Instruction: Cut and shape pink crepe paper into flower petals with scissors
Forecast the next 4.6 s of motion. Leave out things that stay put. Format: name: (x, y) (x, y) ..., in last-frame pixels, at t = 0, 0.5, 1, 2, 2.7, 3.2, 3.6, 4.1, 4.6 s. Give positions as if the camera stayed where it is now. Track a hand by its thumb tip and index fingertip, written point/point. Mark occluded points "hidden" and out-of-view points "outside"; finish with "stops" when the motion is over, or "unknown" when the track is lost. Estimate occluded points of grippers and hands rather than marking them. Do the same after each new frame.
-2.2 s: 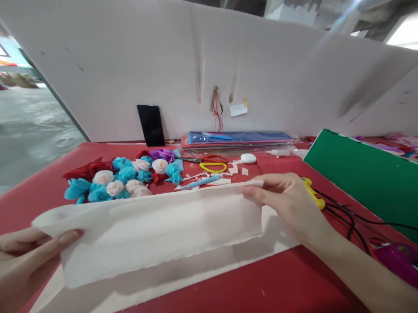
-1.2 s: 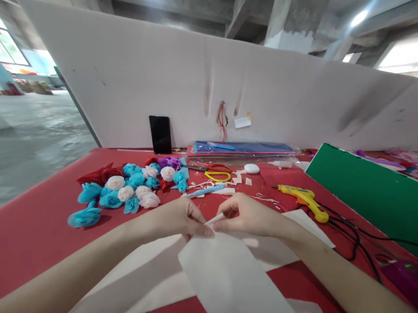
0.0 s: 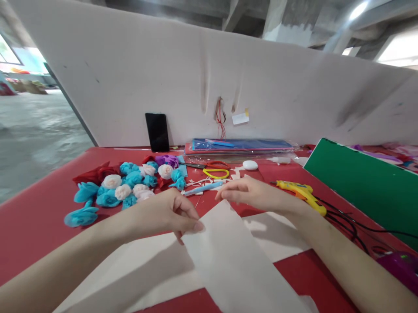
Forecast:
pale pink crepe paper sheet: (238, 265) (251, 252) (244, 261) (258, 245) (246, 261) (256, 247) (256, 229) (244, 240) (235, 241)
left hand: (205, 233)/(203, 238) (195, 216)/(188, 224) (207, 211)/(214, 217) (184, 211)/(189, 227) (218, 216)/(203, 244) (215, 214)/(209, 240) (218, 258)/(230, 213) (234, 236)/(238, 268) (229, 244)/(229, 260)
right hand: (220, 194)/(222, 203) (217, 181)/(219, 190) (208, 195)/(206, 204) (229, 173)/(230, 186) (218, 190)/(220, 208) (223, 185)/(226, 198) (236, 169)/(235, 181) (240, 157)/(239, 179) (237, 172)/(237, 181)

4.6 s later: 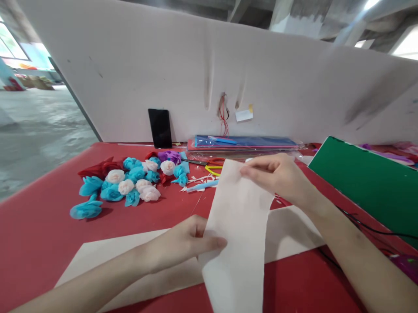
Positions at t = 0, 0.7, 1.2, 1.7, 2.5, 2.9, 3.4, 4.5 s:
pale pink crepe paper sheet: (236, 239) (224, 244) (229, 231) (230, 205) (223, 214) (226, 217) (218, 193) (212, 198)
left hand: (230, 242)/(230, 257) (206, 208)/(207, 170) (220, 261)/(238, 265) (213, 210)/(207, 224) (215, 209)/(211, 235) (216, 212)/(194, 241) (201, 191)/(196, 214) (181, 181)/(190, 189)
right hand: (240, 169)/(240, 179) (244, 161)/(242, 165) (237, 168)/(236, 174) (229, 182)/(225, 186) (232, 183)/(229, 183) (234, 181)/(233, 182) (253, 159)/(252, 151) (247, 164)/(246, 163)

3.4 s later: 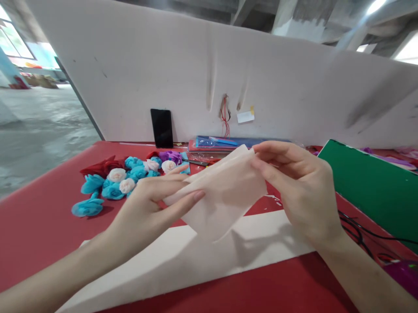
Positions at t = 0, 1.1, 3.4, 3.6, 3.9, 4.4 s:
pale pink crepe paper sheet: (219, 193) (213, 198) (227, 187) (226, 184) (227, 181) (225, 181)
left hand: (202, 191)/(196, 214) (182, 181)/(191, 189) (187, 172)/(187, 165) unknown
right hand: (253, 160)/(253, 152) (248, 165)/(247, 164) (257, 153)/(254, 157) (255, 152)/(252, 156) (258, 152)/(256, 155) (251, 154)/(252, 157)

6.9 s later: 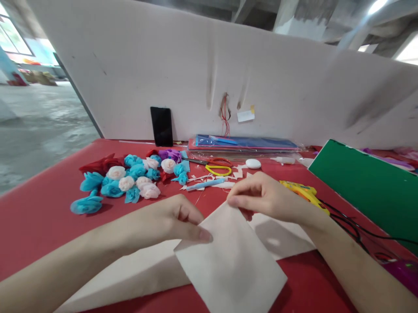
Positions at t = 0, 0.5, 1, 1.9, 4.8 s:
pale pink crepe paper sheet: (230, 261) (236, 269) (235, 252) (241, 244) (213, 182)
left hand: (217, 238)/(202, 260) (215, 248)/(179, 247) (216, 234)/(194, 245) (216, 216)/(207, 232) (203, 187)/(211, 181)
right hand: (224, 198)/(232, 214) (206, 226)/(225, 232) (208, 211)/(216, 212) (221, 181)/(229, 197) (224, 178)/(223, 184)

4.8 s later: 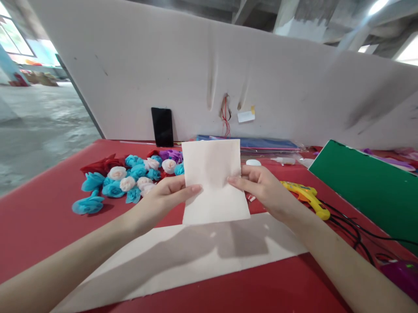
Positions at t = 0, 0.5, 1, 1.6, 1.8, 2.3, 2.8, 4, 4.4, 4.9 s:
pale pink crepe paper sheet: (214, 183) (212, 198) (219, 198) (208, 203) (208, 201) (205, 199) (212, 217) (209, 238) (209, 244) (213, 244)
right hand: (225, 179)/(223, 185) (235, 181)/(229, 180) (241, 181)/(239, 181) (227, 192)/(218, 193) (226, 190)/(217, 191) (230, 183)/(228, 175) (220, 196)/(217, 188) (214, 198)/(212, 198) (217, 193)/(215, 200) (222, 183)/(222, 190)

